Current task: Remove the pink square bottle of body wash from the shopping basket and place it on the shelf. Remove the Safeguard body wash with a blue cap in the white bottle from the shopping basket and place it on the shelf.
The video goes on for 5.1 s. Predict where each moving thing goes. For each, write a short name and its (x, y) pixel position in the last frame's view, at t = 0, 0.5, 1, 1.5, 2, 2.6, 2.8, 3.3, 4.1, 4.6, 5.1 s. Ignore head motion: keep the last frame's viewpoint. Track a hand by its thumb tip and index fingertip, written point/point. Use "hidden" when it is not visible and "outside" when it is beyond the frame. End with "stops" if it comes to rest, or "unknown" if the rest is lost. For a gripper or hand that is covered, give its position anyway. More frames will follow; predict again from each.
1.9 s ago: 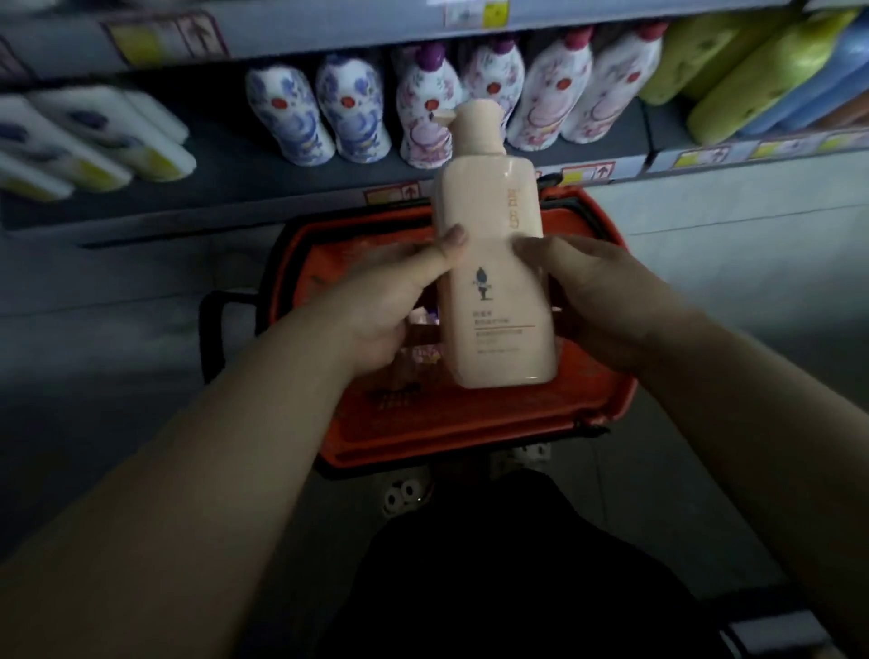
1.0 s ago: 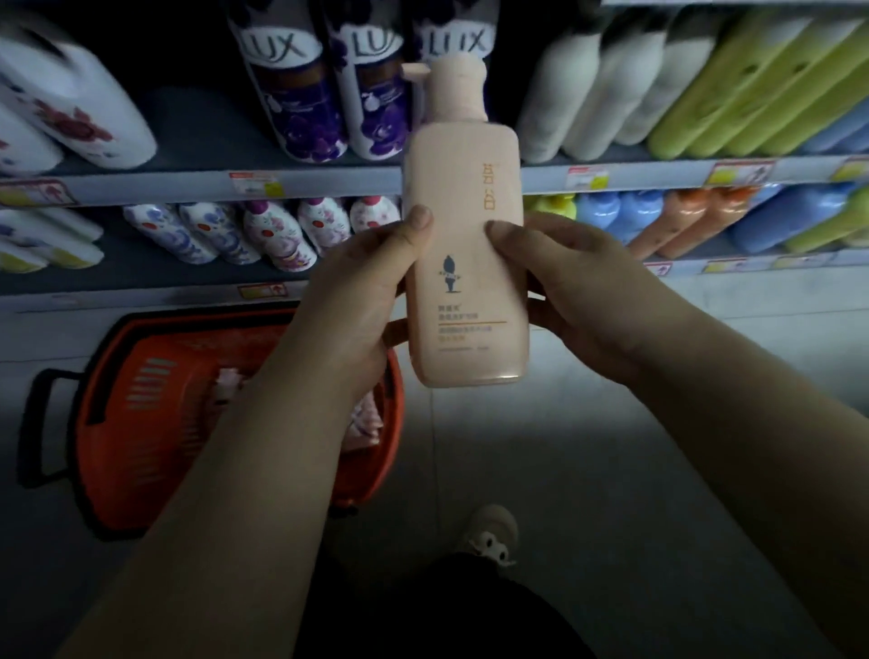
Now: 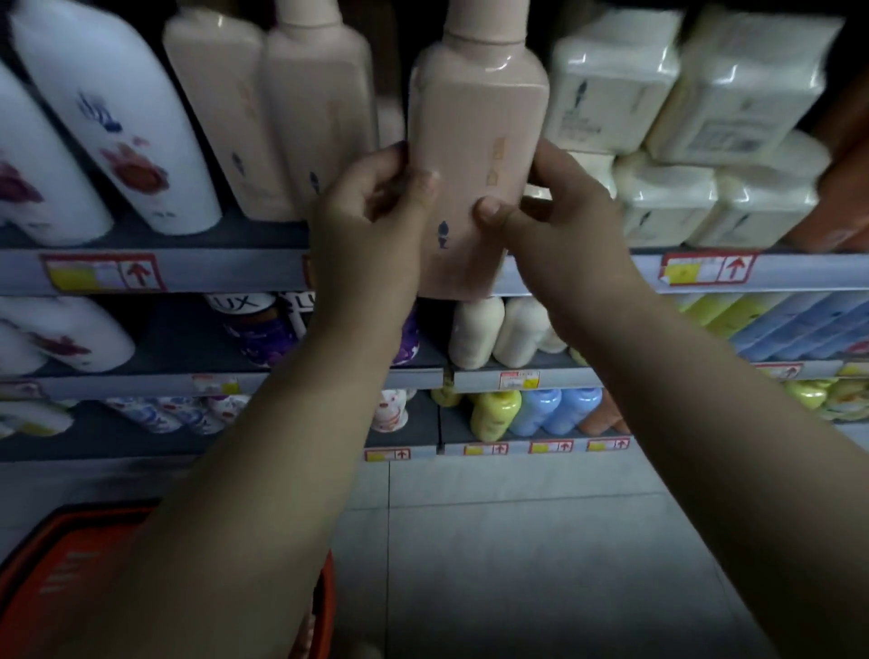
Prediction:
pink square pump bottle: (472, 156) (455, 111) (437, 110) (432, 183) stops
white Safeguard bottle with green floral label: hidden hidden hidden hidden hidden (178, 607) (178, 607) (234, 600) (150, 604) outside hidden
left hand: (428, 168)/(415, 143) (416, 202)/(393, 122) (429, 211)/(398, 144) (352, 282)/(354, 218) (171, 415)/(205, 355) (170, 492)/(198, 464) (190, 517)/(207, 503) (229, 590)/(242, 591) (166, 583)/(183, 567) outside unknown
right hand: (483, 207)/(482, 150) (457, 158)/(457, 110) (444, 202)/(462, 155) (403, 273)/(415, 229) (243, 408)/(262, 370) (209, 513)/(226, 494) (239, 526)/(249, 512) (243, 593)/(261, 587) (175, 605)/(175, 595) outside unknown

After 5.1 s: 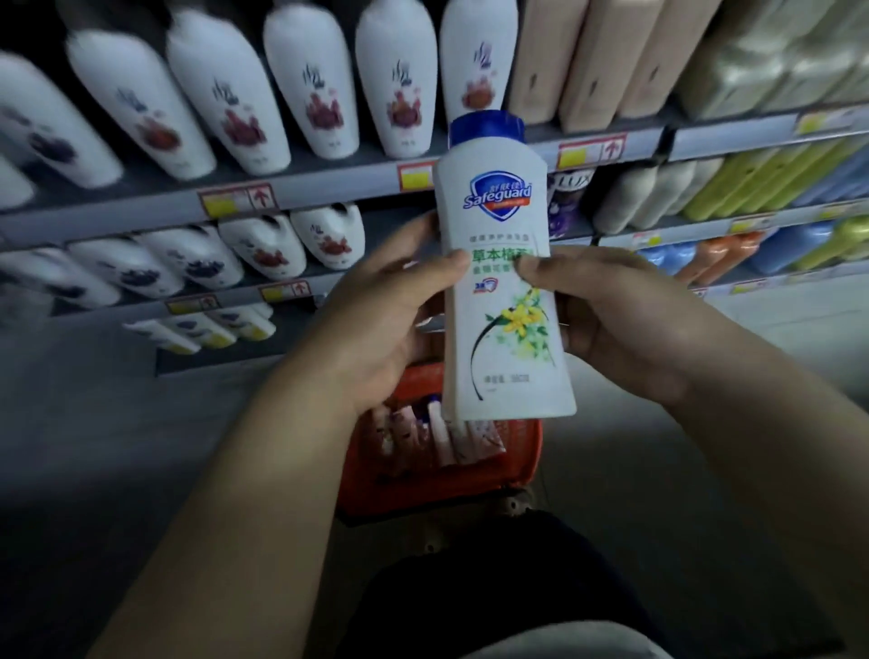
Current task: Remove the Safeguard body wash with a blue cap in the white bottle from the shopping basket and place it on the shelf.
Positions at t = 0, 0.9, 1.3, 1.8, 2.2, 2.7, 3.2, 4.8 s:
white Safeguard bottle with green floral label: (502, 272) outside outside outside outside outside stops
left hand: (468, 257)/(481, 208) outside outside outside outside outside outside (462, 392)/(462, 395)
right hand: (528, 269)/(489, 272) outside outside outside outside outside outside (487, 393)/(490, 395)

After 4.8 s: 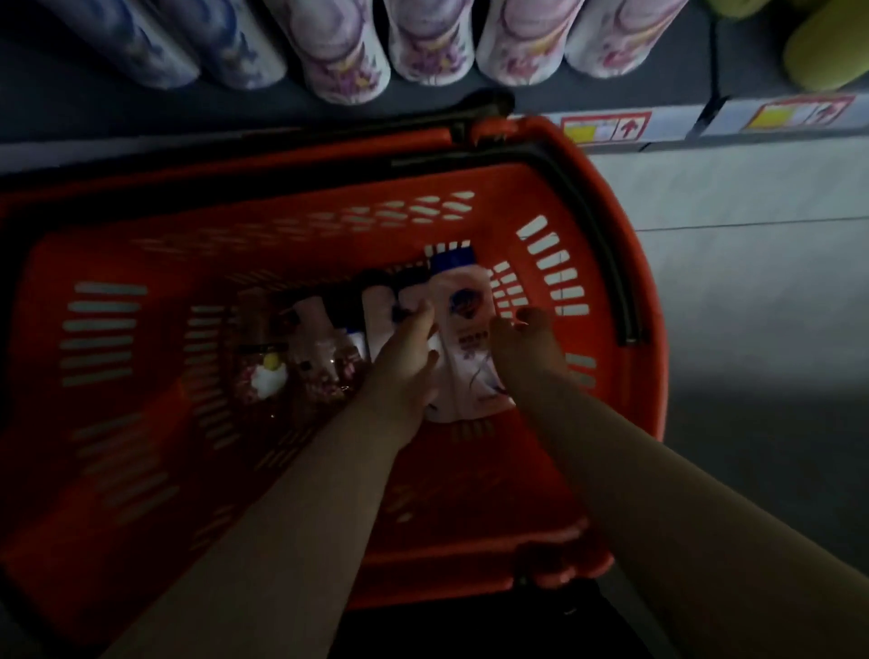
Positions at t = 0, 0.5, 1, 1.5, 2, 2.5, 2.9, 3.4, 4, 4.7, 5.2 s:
white Safeguard bottle with blue swirl label: (468, 333) (449, 342) (364, 435) hidden hidden hidden hidden hidden hidden hidden hidden
left hand: (430, 302)/(433, 304) (439, 328)/(451, 313) (240, 396)/(291, 280) unknown
right hand: (494, 309)/(502, 310) (453, 325)/(461, 336) (338, 360)/(339, 443) unknown

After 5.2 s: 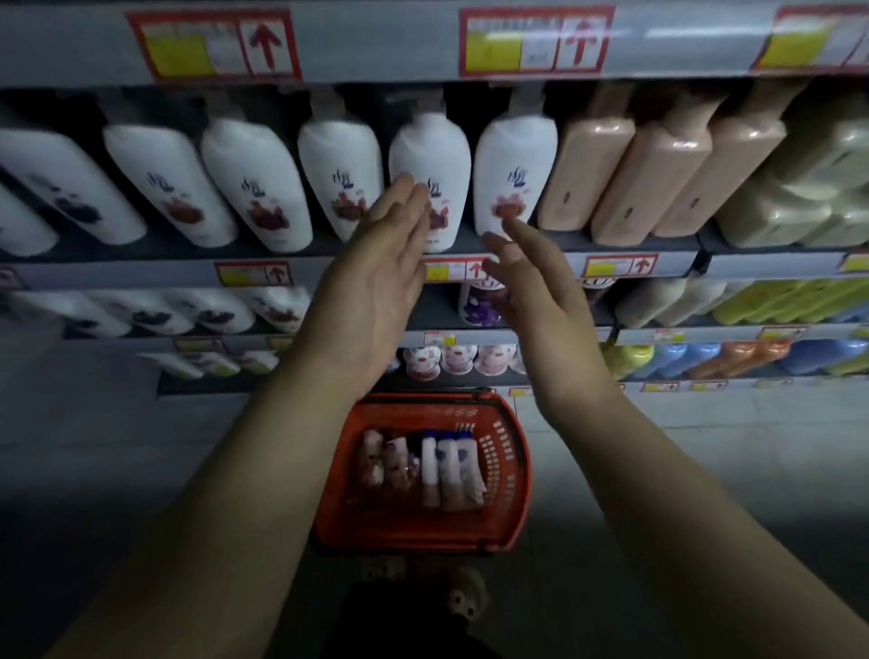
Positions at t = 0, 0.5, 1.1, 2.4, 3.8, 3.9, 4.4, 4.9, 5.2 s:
white Safeguard bottle with blue swirl label: (449, 472) (449, 472) (449, 469) (443, 448) (428, 180) (458, 82) outside outside outside
left hand: (414, 213)/(419, 175) (419, 385)/(424, 367) (432, 435)/(433, 433) (429, 454)/(432, 437) (379, 180)/(411, 74) (407, 92)/outside outside outside outside
right hand: (500, 251)/(498, 216) (459, 409)/(463, 389) (448, 451)/(457, 454) (435, 457)/(433, 451) (432, 188)/(398, 159) (455, 96)/(436, 54) outside outside outside

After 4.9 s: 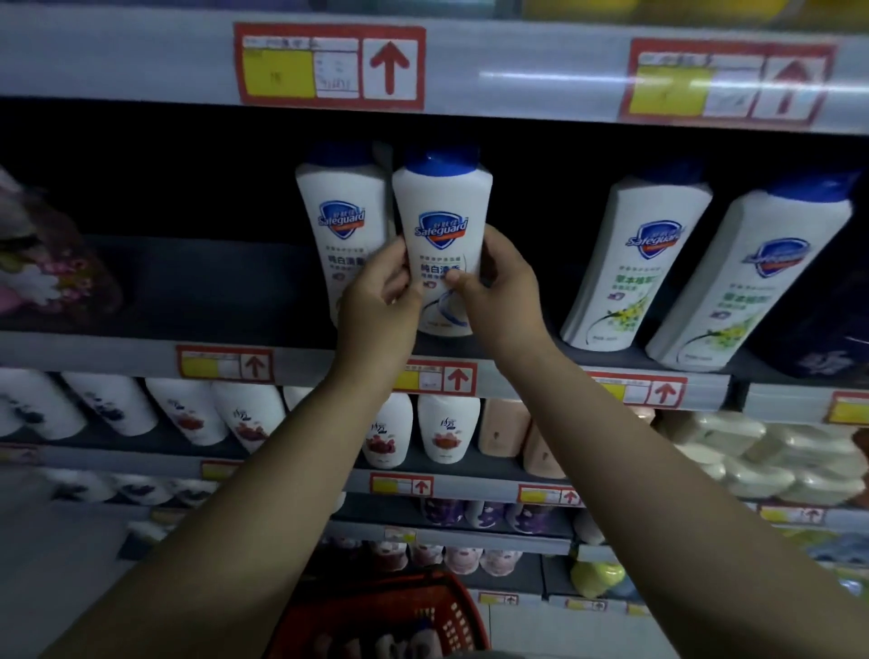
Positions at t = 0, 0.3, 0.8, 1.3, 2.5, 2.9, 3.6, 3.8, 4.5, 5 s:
white Safeguard bottle with blue swirl label: outside outside outside outside outside outside hidden hidden (400, 648) (376, 633)
left hand: (420, 284)/(420, 233) (424, 290)/(428, 239) (408, 300)/(415, 253) (316, 384)/(345, 329) (385, 561)/(398, 555) (383, 620)/(392, 621) unknown
right hand: (446, 274)/(453, 231) (452, 270)/(454, 241) (438, 293)/(485, 243) (348, 403)/(410, 342) (409, 594)/(420, 575) (403, 639)/(412, 628) unknown

